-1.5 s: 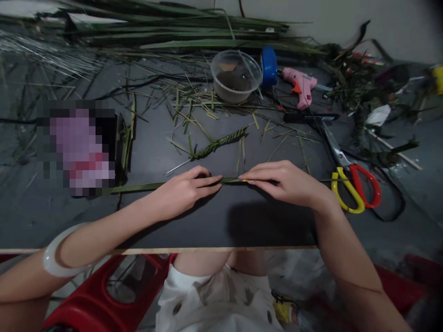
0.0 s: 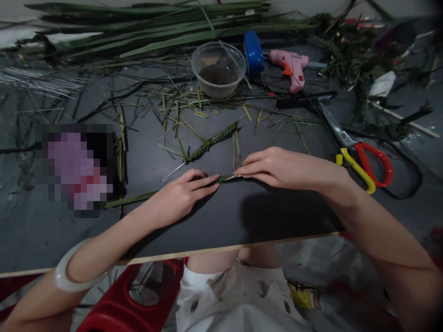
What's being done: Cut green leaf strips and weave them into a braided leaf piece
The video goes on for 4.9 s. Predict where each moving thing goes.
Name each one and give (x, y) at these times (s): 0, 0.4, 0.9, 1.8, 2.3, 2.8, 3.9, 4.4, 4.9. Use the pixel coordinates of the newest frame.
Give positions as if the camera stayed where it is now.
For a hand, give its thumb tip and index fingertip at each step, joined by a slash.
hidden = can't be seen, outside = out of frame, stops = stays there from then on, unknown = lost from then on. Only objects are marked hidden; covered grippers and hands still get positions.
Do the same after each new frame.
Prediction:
yellow utility knife: (244, 175) (245, 176) (251, 174) (244, 177) (245, 177) (247, 176) (284, 143) (290, 134) (290, 134)
long green leaf: (221, 180) (221, 180) (222, 181) (221, 180) (222, 180) (221, 180) (223, 180) (216, 184) (189, 175)
left hand: (199, 192)/(221, 187) (199, 192)/(220, 187) (198, 193)/(219, 186) (199, 193)/(221, 187) (199, 193)/(220, 187) (198, 193)/(220, 187) (198, 193)/(222, 185) (197, 192)/(213, 188) (194, 168)/(181, 187)
right hand: (248, 174)/(233, 180) (250, 173)/(235, 180) (256, 172)/(241, 177) (244, 177)/(231, 178) (246, 177)/(232, 179) (249, 177)/(234, 180) (276, 152)/(262, 144) (224, 179)/(225, 183) (173, 175)/(188, 173)

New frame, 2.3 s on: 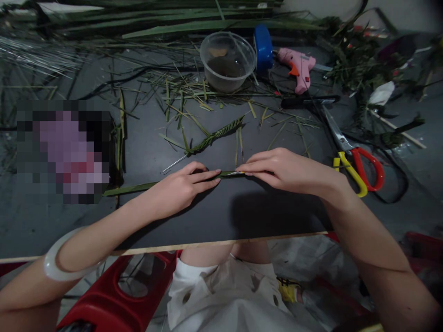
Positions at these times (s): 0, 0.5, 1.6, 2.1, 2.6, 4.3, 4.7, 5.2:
yellow utility knife: (246, 172) (248, 172) (286, 141) (293, 133) stops
long green leaf: (223, 174) (222, 174) (224, 174) (218, 178) (192, 165) (203, 168) (211, 193) (218, 186)
left hand: (200, 186)/(221, 181) (198, 186)/(221, 181) (199, 186)/(223, 180) (199, 184)/(214, 182) (198, 159)/(183, 178) (209, 163)/(208, 167) (222, 196)/(218, 193) (225, 188)/(226, 196)
right hand: (248, 173)/(233, 174) (251, 172)/(236, 175) (279, 149)/(266, 141) (226, 173)/(226, 177) (177, 164)/(191, 164) (416, 103)/(404, 88) (250, 176)/(245, 174) (233, 197)/(238, 194)

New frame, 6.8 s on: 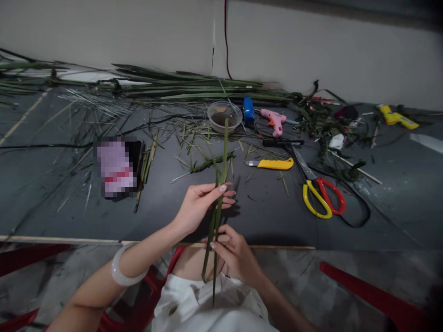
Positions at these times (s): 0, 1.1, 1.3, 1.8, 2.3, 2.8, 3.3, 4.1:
long green leaf: (217, 212) (229, 221) (229, 221) (220, 212) (216, 203) (221, 198) (210, 197) (201, 200)
red and yellow scissors: (313, 180) (313, 180) (313, 180) (313, 180) (313, 180) (313, 180) (312, 178) (339, 177)
left hand: (229, 186)/(232, 186) (238, 227)/(238, 231) (236, 228)/(237, 232) (240, 202)/(237, 211) (238, 197)/(237, 200) (247, 194)/(242, 200) (243, 181)/(240, 187) (232, 178)/(234, 183)
right hand: (211, 240)/(213, 237) (250, 173)/(224, 186) (247, 176)/(229, 188) (248, 182)/(237, 185) (247, 192)/(248, 183) (251, 184)/(253, 184) (315, 198)/(323, 191) (332, 184)/(339, 175)

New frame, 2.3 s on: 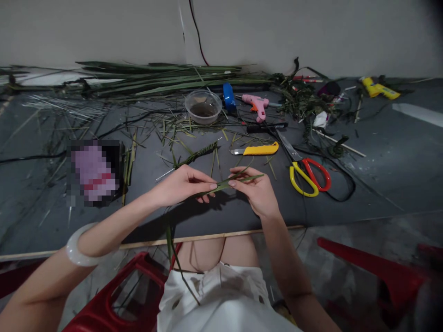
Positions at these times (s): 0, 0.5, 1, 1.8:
long green leaf: (197, 197) (204, 192) (194, 192) (187, 196)
red and yellow scissors: (298, 160) (298, 160) (297, 161) (322, 157)
left hand: (218, 189)/(219, 192) (229, 185)/(226, 191) (225, 173)/(225, 178) (214, 171)/(217, 176)
right hand: (227, 182)/(228, 173) (233, 174)/(236, 174) (301, 180)/(308, 173) (314, 164)/(321, 155)

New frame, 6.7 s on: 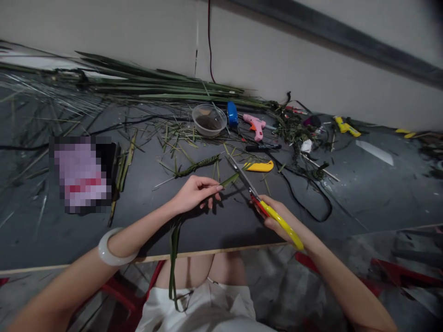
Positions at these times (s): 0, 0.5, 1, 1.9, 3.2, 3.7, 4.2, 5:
red and yellow scissors: (258, 197) (257, 196) (274, 189) (296, 179) stops
thin green leaf strip: hidden hidden hidden hidden hidden (235, 150) (234, 160) (257, 194)
left hand: (224, 187)/(222, 193) (226, 187)/(223, 192) (226, 189)/(224, 195) (228, 185)/(223, 189) (192, 206)/(194, 194) (218, 160)/(218, 158) (223, 158)/(222, 156) (209, 167)/(209, 162)

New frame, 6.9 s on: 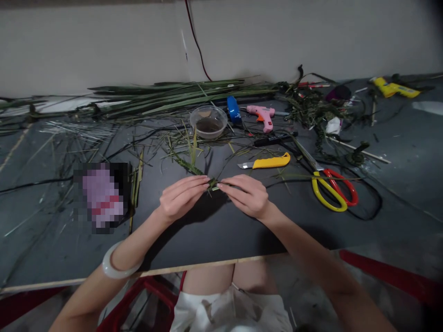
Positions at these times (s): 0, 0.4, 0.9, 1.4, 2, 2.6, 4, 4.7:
braided leaf piece: (197, 172) (198, 174) (191, 189) (195, 192) (195, 192) (192, 190) (197, 190) (197, 190)
thin green leaf strip: (269, 185) (267, 185) (265, 195) (262, 201) (261, 203) (263, 213) (266, 215) (266, 216)
left hand: (204, 191)/(212, 189) (207, 195)/(214, 195) (208, 183)/(209, 182) (210, 185)/(210, 181) (212, 186)/(211, 180) stops
right hand: (228, 190)/(215, 190) (227, 190)/(217, 190) (217, 187)/(219, 192) (217, 183)/(219, 190) (216, 184)/(217, 191) (214, 184)/(215, 180) (218, 185)/(227, 188) (218, 186)/(226, 190)

